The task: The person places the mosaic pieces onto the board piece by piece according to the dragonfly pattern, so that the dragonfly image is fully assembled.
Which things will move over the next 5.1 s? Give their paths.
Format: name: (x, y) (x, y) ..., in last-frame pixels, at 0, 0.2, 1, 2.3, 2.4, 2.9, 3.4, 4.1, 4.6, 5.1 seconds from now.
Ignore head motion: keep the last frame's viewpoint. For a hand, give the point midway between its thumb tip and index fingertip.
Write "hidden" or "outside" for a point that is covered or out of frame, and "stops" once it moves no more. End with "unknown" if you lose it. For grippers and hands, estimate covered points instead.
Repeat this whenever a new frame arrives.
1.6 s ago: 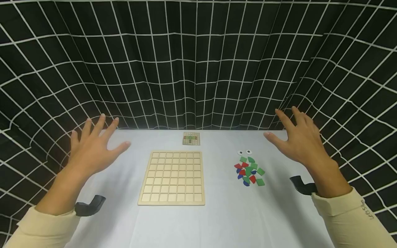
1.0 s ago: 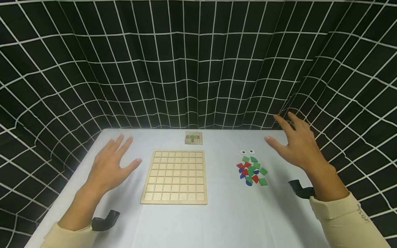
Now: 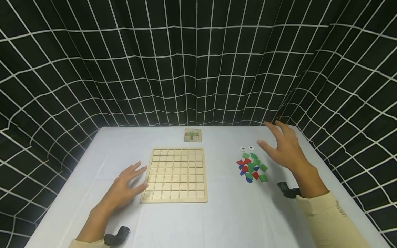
white round eye piece: (251, 147) (251, 147) (251, 147) (251, 147) (251, 147) (251, 147) (255, 144) (253, 134) (235, 137) (208, 140)
left hand: (150, 177) (152, 182) (155, 188) unknown
right hand: (267, 132) (265, 133) (260, 134) (258, 143) (257, 144) (255, 147) (259, 145) (256, 135) (237, 138) (210, 141)

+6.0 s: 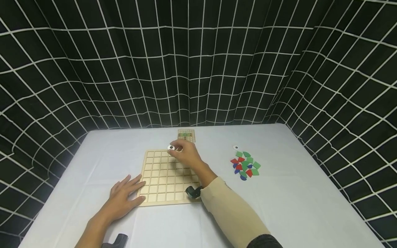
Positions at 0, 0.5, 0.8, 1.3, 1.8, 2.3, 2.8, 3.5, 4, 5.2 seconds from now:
white round eye piece: (171, 147) (165, 152) (165, 155) (165, 158) stops
right hand: (172, 149) (167, 153) (166, 156) (166, 158) (171, 148) (185, 140) (203, 140) (232, 133) (235, 137) (238, 147)

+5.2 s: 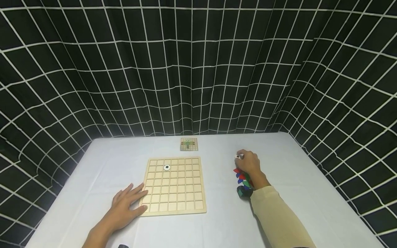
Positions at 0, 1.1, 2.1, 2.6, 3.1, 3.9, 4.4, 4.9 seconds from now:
white round eye piece: (238, 156) (231, 149) (205, 151) (186, 150) (176, 156) (174, 164) stops
right hand: (241, 156) (234, 150) (207, 151) (187, 150) (178, 155) (176, 165) (176, 167) (179, 160)

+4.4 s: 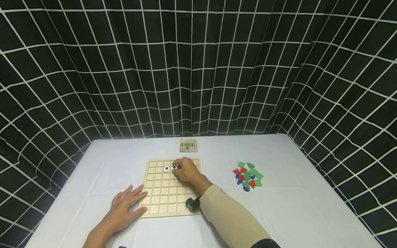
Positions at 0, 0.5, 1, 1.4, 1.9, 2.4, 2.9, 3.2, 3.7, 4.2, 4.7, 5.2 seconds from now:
right hand: (176, 168) (179, 161) (200, 148) (219, 148) (241, 150) (254, 155) (256, 158) (254, 161) (254, 163) (254, 162) (256, 162) (258, 162)

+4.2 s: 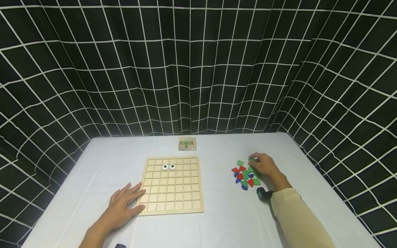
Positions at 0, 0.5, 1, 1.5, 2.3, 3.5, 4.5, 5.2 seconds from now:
green quarter-circle tile: (251, 161) (252, 161) (255, 161) (255, 161) (253, 153) (211, 158) (176, 163) (173, 171)
right hand: (253, 161) (255, 160) (257, 160) (257, 161) (255, 153) (212, 157) (177, 162) (173, 171)

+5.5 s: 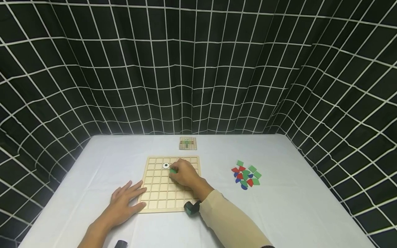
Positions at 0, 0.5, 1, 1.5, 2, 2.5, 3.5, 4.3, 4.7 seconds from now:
right hand: (173, 171) (174, 170) (181, 158) (200, 153) (234, 154) (248, 159) (250, 175) (251, 172) (250, 171)

